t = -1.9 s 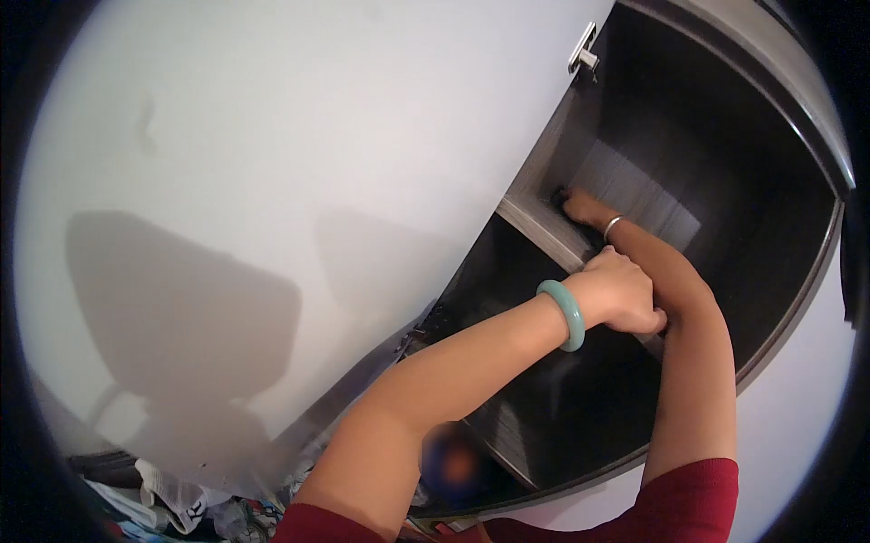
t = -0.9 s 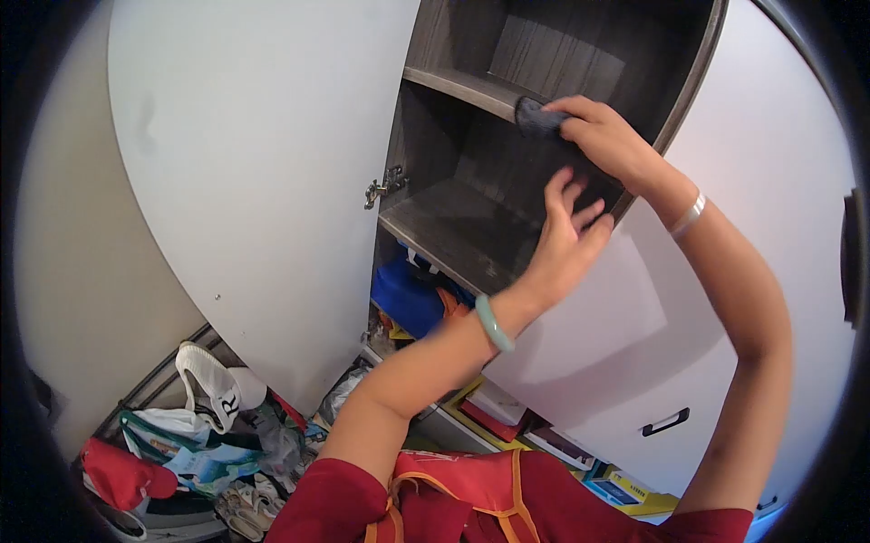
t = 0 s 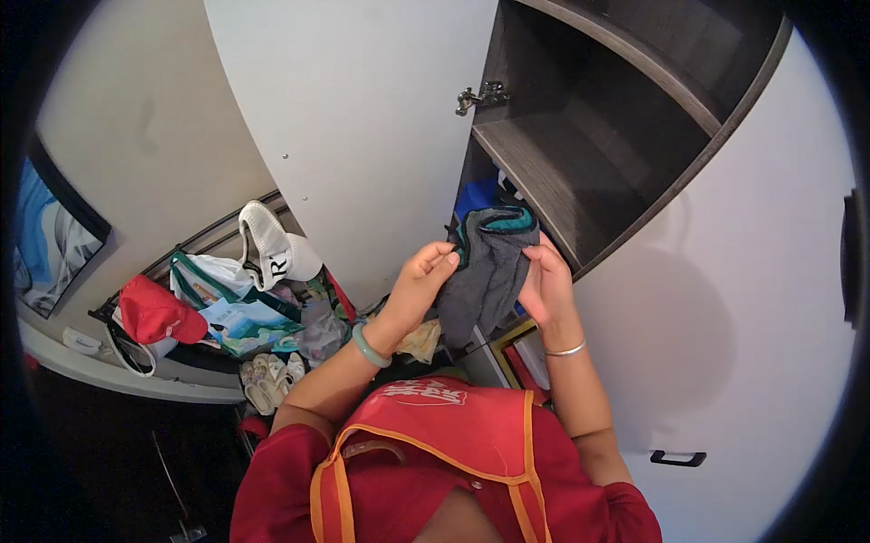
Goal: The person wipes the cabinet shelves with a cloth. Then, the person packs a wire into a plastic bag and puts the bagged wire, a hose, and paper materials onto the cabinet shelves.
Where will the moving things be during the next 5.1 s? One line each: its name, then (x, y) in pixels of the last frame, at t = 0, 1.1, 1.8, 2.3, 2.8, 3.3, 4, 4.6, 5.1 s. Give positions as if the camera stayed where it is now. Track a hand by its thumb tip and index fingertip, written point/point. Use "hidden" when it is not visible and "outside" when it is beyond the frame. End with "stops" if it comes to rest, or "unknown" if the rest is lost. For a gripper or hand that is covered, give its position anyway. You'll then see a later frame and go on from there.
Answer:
gray and teal cleaning cloth: (487, 269) (435, 286) (424, 313) (435, 272) (436, 307) (457, 311) (459, 274) (449, 279) (548, 126)
left hand: (454, 256)/(461, 260) (350, 251)/(356, 252) (331, 281)/(335, 281) (457, 323)/(460, 281) (414, 271)/(423, 274) (438, 286)/(446, 285) (499, 239)/(502, 231) (452, 224)/(468, 203) (488, 84)/(500, 71)
right hand: (526, 249)/(510, 222) (515, 276)/(511, 266) (514, 293)/(513, 285) (448, 269)/(444, 252) (458, 311)/(444, 295) (481, 288)/(467, 276) (483, 303)/(483, 289) (495, 293)/(498, 281) (591, 184)/(584, 161)

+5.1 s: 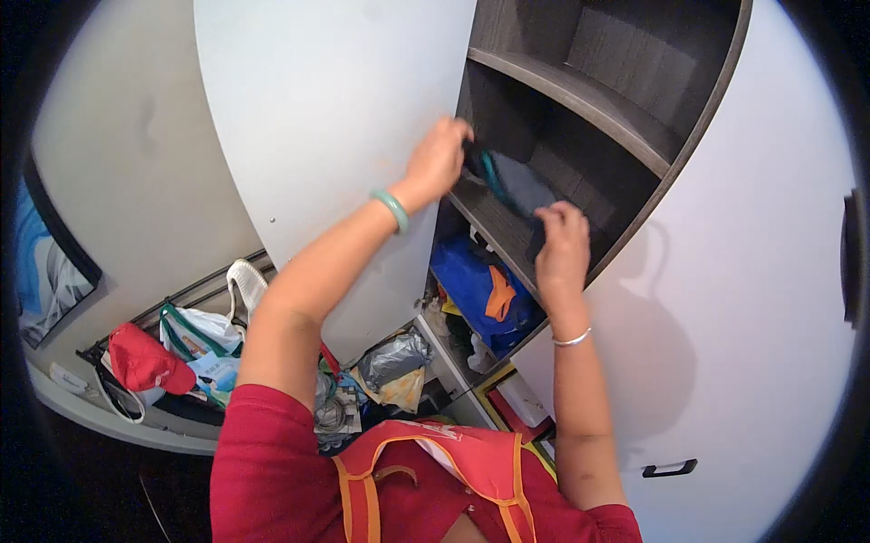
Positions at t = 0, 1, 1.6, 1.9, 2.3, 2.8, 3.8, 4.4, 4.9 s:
gray and teal cleaning cloth: (511, 185) (509, 194) (548, 180) (558, 204) (540, 237) (565, 228) (581, 215) (520, 176) (479, 181)
left hand: (456, 148)/(466, 136) (493, 193)/(493, 186) (530, 176)/(532, 173) (549, 203)/(554, 197) (529, 253)/(543, 243) (565, 252)/(575, 239) (573, 220)/(583, 216) (517, 180)/(519, 175) (483, 197)/(478, 182)
right hand: (554, 234)/(545, 214) (494, 192)/(503, 181) (535, 181)/(541, 172) (554, 212)/(563, 202) (531, 261)/(545, 251) (568, 231)/(575, 237) (596, 225)/(605, 232) (524, 168)/(528, 165) (489, 182)/(493, 171)

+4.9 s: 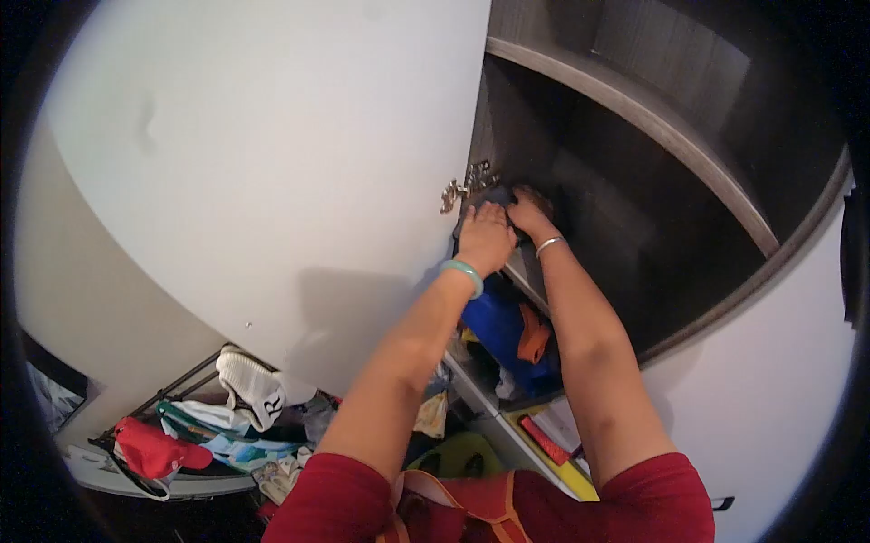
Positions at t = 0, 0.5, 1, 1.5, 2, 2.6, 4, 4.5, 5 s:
gray and teal cleaning cloth: (500, 206) (548, 278) (554, 301) (488, 99) (546, 124) (534, 182) (534, 406) (464, 448) (460, 469)
left hand: (509, 230)/(498, 209) (536, 322)/(536, 288) (558, 340)/(563, 322) (508, 134)/(509, 101) (551, 144)/(550, 144) (533, 204)/(529, 204) (523, 410)/(538, 396) (460, 466)/(470, 454) (444, 479)/(442, 469)
right hand: (512, 207)/(514, 190) (544, 286)/(550, 264) (574, 317)/(575, 294) (515, 94)/(512, 93) (559, 123)/(567, 118) (542, 176)/(551, 166) (543, 394)/(546, 383) (478, 452)/(478, 440) (447, 459)/(449, 454)

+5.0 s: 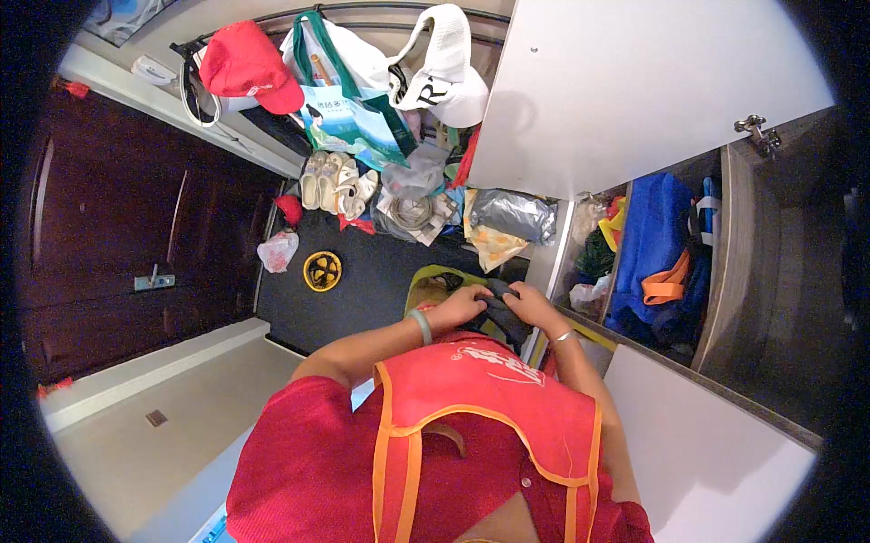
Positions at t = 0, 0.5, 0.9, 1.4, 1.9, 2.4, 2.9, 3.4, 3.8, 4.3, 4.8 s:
gray and teal cleaning cloth: (500, 312) (498, 314) (495, 296) (379, 163) outside (294, 12) (318, 13) (318, 13) hidden hidden hidden
translucent plastic bag with red print: (415, 174) (415, 174) (415, 174) (415, 174) (415, 174) (415, 174) (415, 174) (415, 174) (415, 171) (429, 179) (430, 190)
left hand: (486, 306)/(492, 297) (473, 312)/(475, 303) (477, 293)/(480, 290) (326, 155)/(333, 143) outside (302, 21)/(289, 4) (304, 104)/(286, 78) (395, 203)/(385, 190) (408, 178)/(391, 165) (414, 175)/(407, 171) (380, 195)/(376, 202)
right hand: (505, 294)/(508, 291) (498, 295)/(503, 292) (498, 277)/(500, 275) (399, 163)/(419, 167) outside (305, 12)/outside (316, 99)/(302, 71) (399, 202)/(390, 188) (410, 181)/(411, 161) (436, 185)/(432, 172) (430, 188)/(431, 185)

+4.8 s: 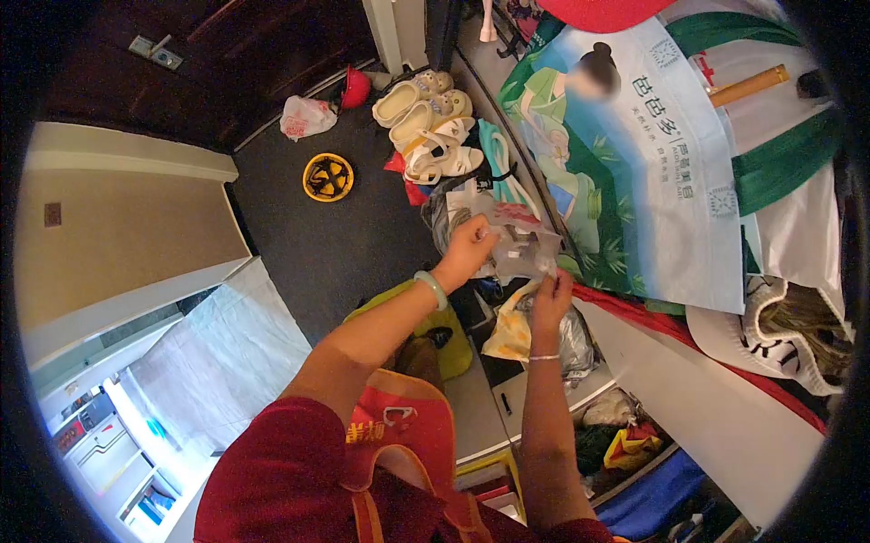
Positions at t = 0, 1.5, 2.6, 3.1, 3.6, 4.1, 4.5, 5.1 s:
translucent plastic bag with red print: (521, 242) (456, 268) (437, 267) (454, 253) (477, 222) (466, 214) (466, 223) (464, 223)
coil of gray wire: (474, 233) (474, 233) (482, 236) (555, 276) (542, 296) (480, 252) (494, 279) (447, 286)
left hand: (497, 237)/(482, 238) (450, 277)/(455, 251) (457, 295)/(461, 259) (503, 278)/(512, 242) (467, 235)/(471, 202) (439, 243)/(448, 207) (439, 230)/(442, 204) (437, 236)/(448, 234)
right hand: (547, 279)/(550, 273) (500, 271)/(500, 264) (496, 241)/(503, 234) (563, 297)/(582, 295) (565, 313)/(576, 309) (501, 249)/(509, 244) (523, 279)/(526, 277) (477, 268)/(471, 272)

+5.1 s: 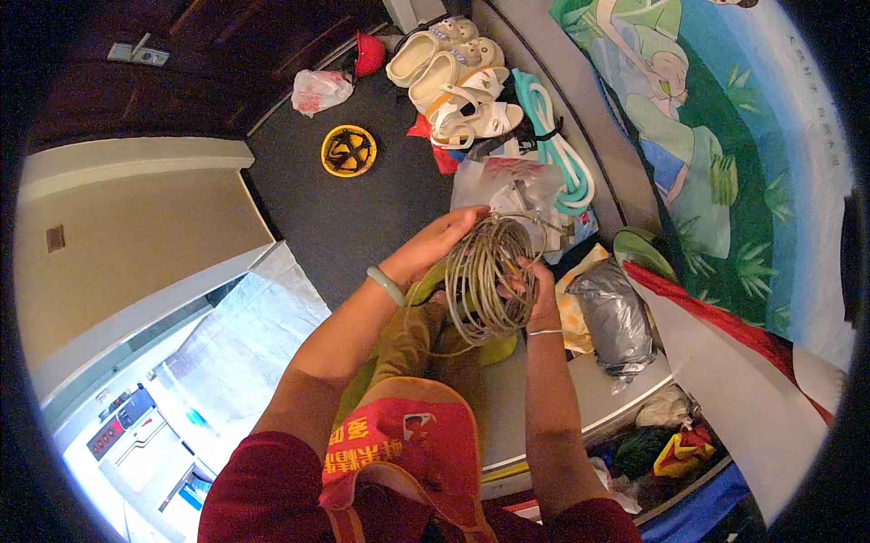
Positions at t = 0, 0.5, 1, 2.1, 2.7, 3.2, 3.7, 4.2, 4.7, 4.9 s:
translucent plastic bag with red print: (507, 194) (504, 199) (495, 195) (492, 188) (490, 195) (481, 180) (481, 183) (488, 186) (492, 189) (499, 187)
coil of gray wire: (489, 277) (493, 282) (493, 257) (501, 236) (526, 202) (508, 166) (500, 167) (504, 173) (507, 176) (500, 183)
left hand: (474, 217)/(489, 212) (493, 276)/(497, 233) (445, 215)/(456, 187) (452, 199)/(463, 198) (463, 240)/(472, 224) (490, 226)/(501, 187) (489, 227)/(502, 180) (487, 239)/(509, 198) (482, 250)/(509, 213) (481, 230)/(484, 197)
right hand: (528, 254)/(520, 260) (536, 265)/(527, 264) (529, 242)/(526, 248) (537, 236)/(538, 241) (550, 206)/(545, 204) (514, 177)/(509, 176) (523, 182)/(525, 188) (541, 171)/(545, 171) (549, 141)/(545, 135) (552, 169)/(551, 157)

